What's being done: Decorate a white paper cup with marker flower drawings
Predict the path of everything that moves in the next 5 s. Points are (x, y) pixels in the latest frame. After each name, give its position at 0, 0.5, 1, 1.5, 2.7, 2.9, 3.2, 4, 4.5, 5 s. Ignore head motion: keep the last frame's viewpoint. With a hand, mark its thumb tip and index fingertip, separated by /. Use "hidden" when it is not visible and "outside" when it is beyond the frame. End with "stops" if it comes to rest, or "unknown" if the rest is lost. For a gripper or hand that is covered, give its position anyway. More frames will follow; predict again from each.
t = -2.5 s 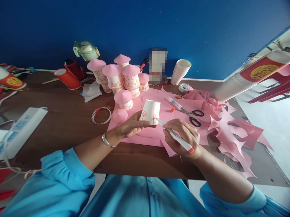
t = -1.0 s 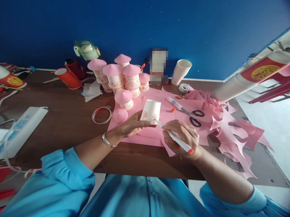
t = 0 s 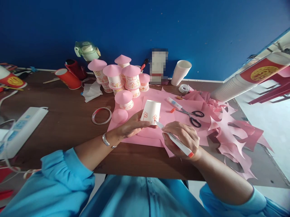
left hand: (153, 124)/(156, 118) (153, 123)/(157, 116) (152, 122)/(156, 113) (149, 119)/(154, 115) (153, 121)/(155, 113) (151, 121)/(156, 115) (152, 121)/(156, 114) (156, 125)/(156, 120) stops

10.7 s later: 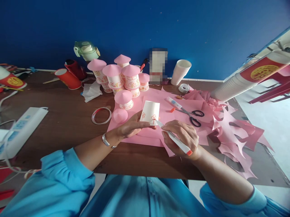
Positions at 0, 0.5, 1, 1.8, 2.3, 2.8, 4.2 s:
left hand: (154, 125)/(155, 122) (150, 122)/(155, 117) (149, 118)/(155, 113) (156, 123)/(155, 115) stops
right hand: (166, 129)/(162, 130) (167, 130)/(164, 129) (164, 129)/(161, 124) (163, 131)/(161, 128) (164, 130)/(162, 129) (165, 130)/(162, 130) (165, 129)/(161, 128)

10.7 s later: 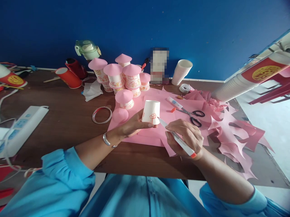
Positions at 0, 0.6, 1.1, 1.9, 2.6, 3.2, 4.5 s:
white marker with red end: (177, 137) (175, 139) (174, 138) (175, 137) (175, 137) (176, 135) (176, 132)

